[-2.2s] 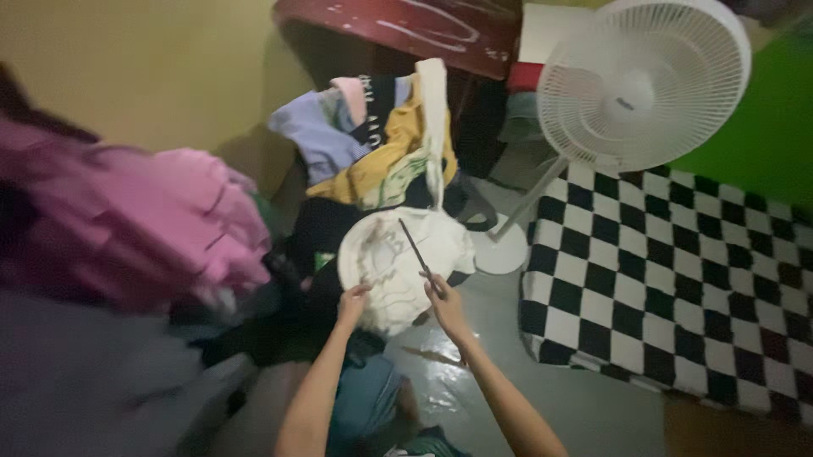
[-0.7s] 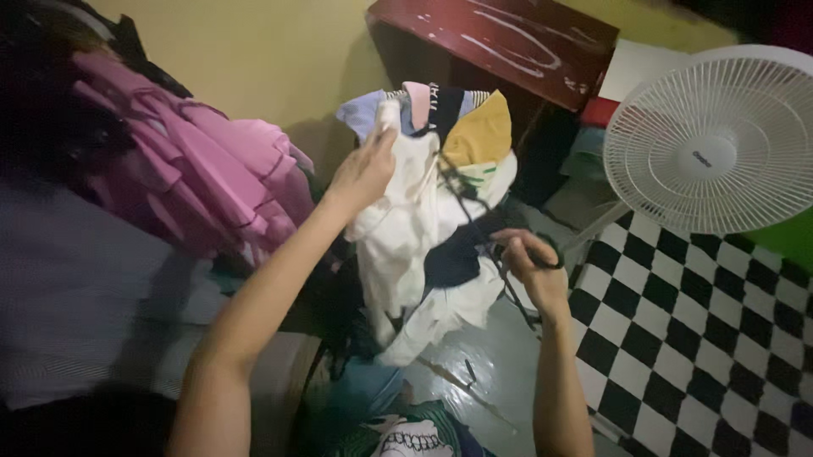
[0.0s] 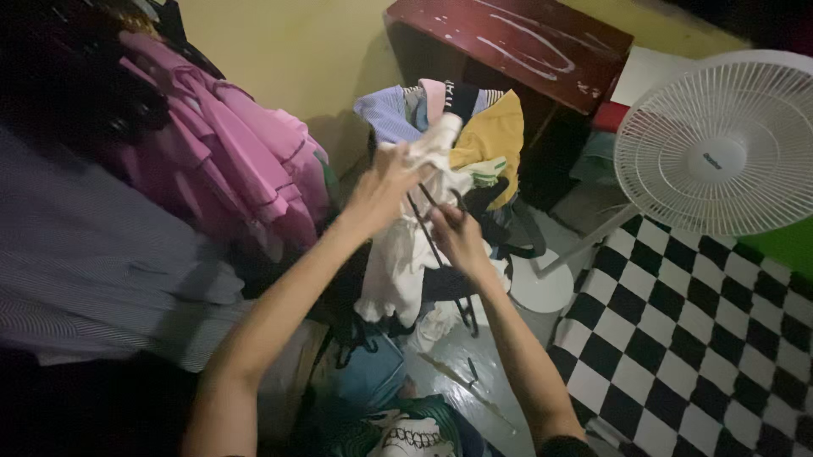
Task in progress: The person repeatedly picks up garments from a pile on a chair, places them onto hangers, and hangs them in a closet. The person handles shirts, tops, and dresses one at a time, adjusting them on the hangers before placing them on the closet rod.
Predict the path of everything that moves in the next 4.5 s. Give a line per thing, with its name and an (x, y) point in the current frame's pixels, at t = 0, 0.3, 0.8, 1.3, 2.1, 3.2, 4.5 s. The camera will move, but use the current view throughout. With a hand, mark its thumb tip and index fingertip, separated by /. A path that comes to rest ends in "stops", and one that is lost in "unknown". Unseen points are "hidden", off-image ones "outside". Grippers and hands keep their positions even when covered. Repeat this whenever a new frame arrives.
white embroidered-collar blouse: (404, 235) (404, 200) (400, 235) (416, 229) (439, 238) (429, 233) (393, 226)
black plastic hanger: (445, 254) (445, 219) (428, 191) (412, 188) (434, 197) (439, 192) (374, 142)
left hand: (402, 190)/(427, 167) (407, 176)/(423, 155) (400, 165)/(402, 155) (357, 188)/(383, 170) (379, 203)/(396, 187) (389, 200)/(403, 192) (349, 146)/(350, 128)
right hand: (434, 212)/(428, 221) (433, 191)/(427, 175) (431, 219)/(431, 207) (484, 214)/(481, 206) (541, 187)/(507, 201) (515, 194)/(522, 187) (402, 162)/(392, 131)

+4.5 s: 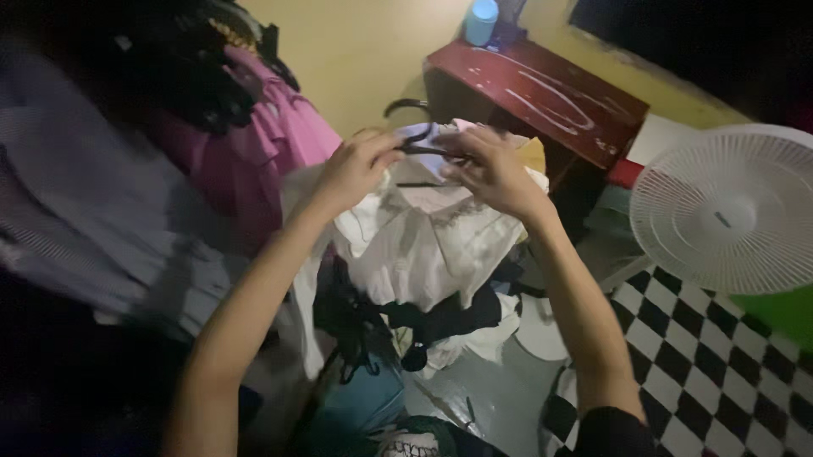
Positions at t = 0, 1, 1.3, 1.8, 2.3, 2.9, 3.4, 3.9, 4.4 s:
white embroidered-collar blouse: (413, 241) (303, 281) (244, 273) (139, 217) (68, 178) stops
black plastic hanger: (422, 155) (314, 173) (236, 150) (88, 72) hidden hidden hidden hidden hidden
small black top: (445, 320) (445, 320) (445, 320) (445, 320) (445, 320) (445, 320) (436, 287) (460, 258) (466, 174)
white lace-trimmed top: (473, 345) (473, 345) (473, 345) (473, 345) (473, 345) (473, 345) (496, 299) (491, 310) (516, 185)
left hand: (397, 156)/(400, 140) (242, 158)/(240, 133) (173, 170)/(175, 156) (128, 197)/(119, 186) (267, 261)/(256, 253) (438, 329)/(439, 322) (438, 333)/(431, 328) (444, 241)/(441, 247) (408, 125)/(427, 132)
right hand: (446, 174)/(441, 146) (340, 169)/(345, 167) (242, 149)/(227, 123) (104, 75)/(96, 54) (153, 217)/(139, 195) (456, 333)/(454, 339) (477, 317)/(486, 293) (484, 295)/(483, 295) (530, 150)/(532, 156)

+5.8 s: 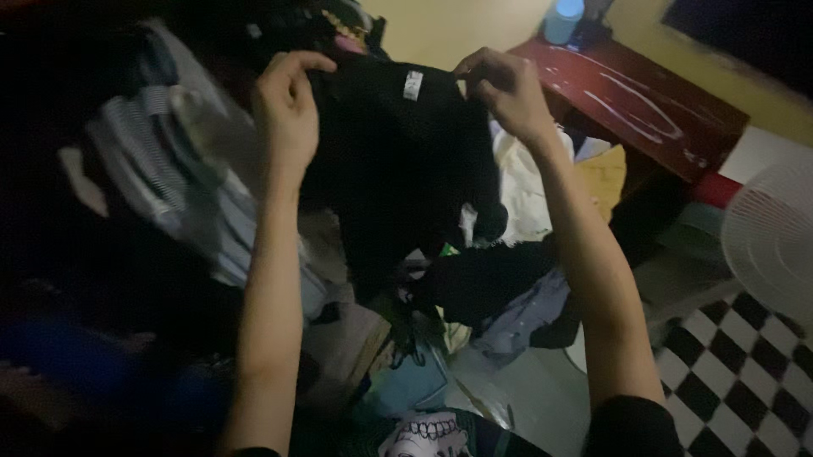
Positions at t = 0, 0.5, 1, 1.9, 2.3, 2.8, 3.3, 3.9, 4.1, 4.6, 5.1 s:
small black top: (396, 165) (339, 247) (329, 280) (337, 251) (339, 259) (347, 265) (409, 228) (453, 271) (456, 284) (453, 259) (460, 251)
thin black notched hanger: hidden hidden hidden hidden (298, 75) (446, 273) (453, 250) (478, 175) (459, 185) (492, 176) (504, 175)
left hand: (307, 67)/(325, 68) (269, 196)/(255, 198) (251, 212)/(267, 198) (338, 230)/(336, 226) (338, 228)/(338, 219) (364, 215)/(355, 224) (436, 230)/(426, 238) (455, 250)/(451, 245) (440, 204)/(442, 208) (375, 173)/(369, 163) (372, 153)/(372, 152)
right hand: (478, 85)/(460, 69) (377, 161)/(379, 155) (376, 239)/(363, 235) (294, 91)/(294, 77) (297, 108)/(307, 83) (442, 272)/(445, 254) (457, 226)/(448, 245) (472, 148)/(464, 166) (453, 178)/(447, 194) (523, 141)/(504, 159) (510, 166)/(508, 175)

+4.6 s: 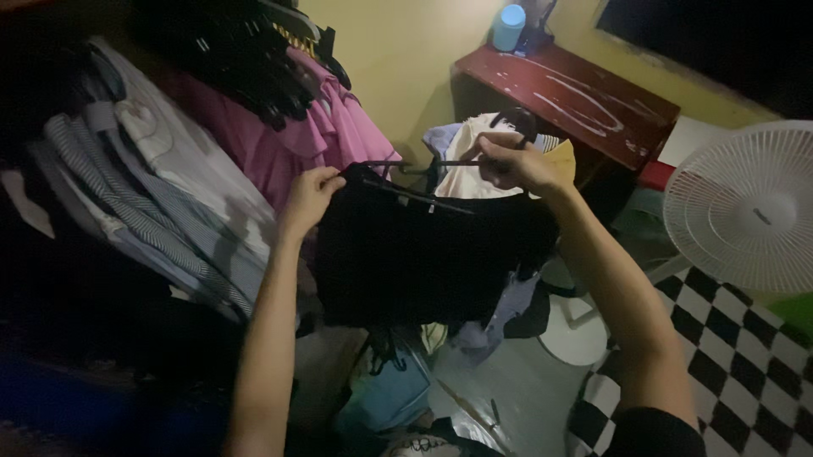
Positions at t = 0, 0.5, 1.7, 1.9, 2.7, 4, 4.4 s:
small black top: (426, 260) (432, 251) (415, 268) (416, 273) (409, 270) (374, 275) (364, 267)
thin black notched hanger: (457, 175) (469, 174) (453, 204) (454, 209) (460, 202) (419, 198) (426, 192)
left hand: (344, 181)/(337, 172) (338, 160)/(338, 159) (375, 190)/(377, 187) (381, 192)/(383, 195) (350, 203)/(348, 209) (357, 199)/(356, 190) (361, 192)/(356, 184)
right hand: (483, 140)/(467, 159) (474, 165)/(472, 174) (459, 184)/(457, 192) (457, 186)/(456, 197) (461, 181)/(458, 191) (459, 189)/(460, 168) (391, 264)/(393, 255)

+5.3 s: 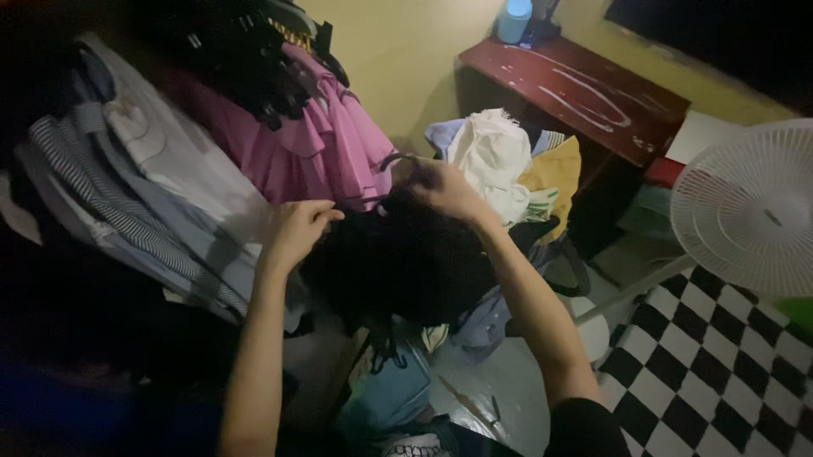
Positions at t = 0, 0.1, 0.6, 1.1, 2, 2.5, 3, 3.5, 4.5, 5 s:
small black top: (400, 267) (401, 266) (372, 263) (355, 265) (216, 164) stops
thin black notched hanger: (387, 197) (385, 200) (372, 196) (340, 171) (182, 84) hidden hidden hidden hidden hidden
white lace-trimmed top: (492, 163) (492, 163) (492, 163) (492, 163) (492, 163) (492, 163) (493, 178) (495, 174) (354, 240) (301, 291)
left hand: (330, 212)/(330, 209) (329, 213)/(328, 209) (320, 212)/(309, 203) (249, 166)/(242, 148) (268, 192)/(253, 173) (393, 224)/(393, 211) (454, 268)/(455, 264) (453, 215)/(449, 205) (268, 230)/(270, 217) (314, 252)/(326, 231)
right hand: (408, 191)/(400, 172) (416, 181)/(405, 156) (454, 213)/(450, 195) (399, 212)/(400, 201) (183, 104)/(168, 83) (368, 192)/(362, 187) (471, 172)/(467, 161) (501, 142)/(497, 136) (421, 197)/(399, 191) (283, 122)/(275, 111)

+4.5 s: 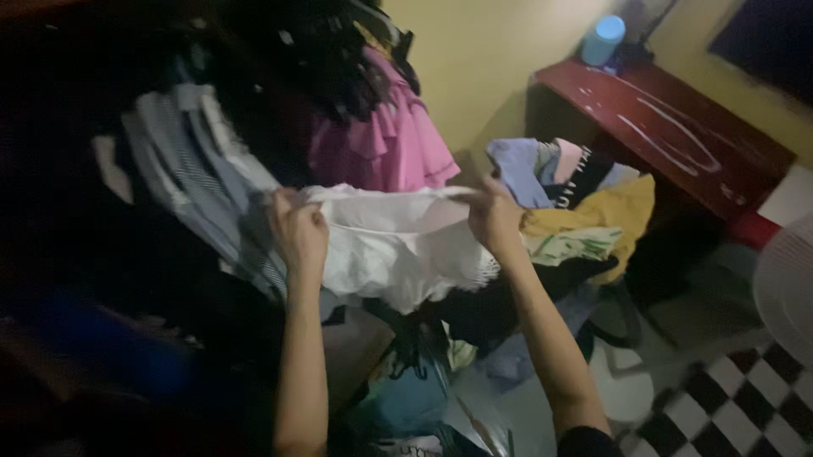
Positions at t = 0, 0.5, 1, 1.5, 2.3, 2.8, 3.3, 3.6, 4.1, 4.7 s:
white lace-trimmed top: (396, 245) (345, 281) (340, 280) (328, 273) (420, 247) (492, 248) (492, 321) (478, 308) (489, 289) (491, 295)
thick black plastic hanger: hidden hidden (326, 60) (380, 161) (446, 296) (504, 242) (508, 242) (524, 244) (527, 223) (519, 231)
left hand: (316, 217)/(321, 204) (356, 244)/(371, 226) (327, 245)/(339, 221) (322, 235)/(338, 214) (422, 251)/(439, 238) (450, 314)/(456, 310) (437, 212)/(438, 194) (405, 192)/(413, 189) (436, 202)/(456, 187) (455, 190)/(465, 179)
right hand: (472, 208)/(450, 199) (348, 114)/(343, 102) (328, 92)/(329, 56) (397, 217)/(413, 196) (453, 246)/(444, 247) (545, 178)/(538, 189) (513, 223)/(494, 236) (533, 220)/(514, 225) (548, 203)/(526, 207) (518, 212)/(504, 213)

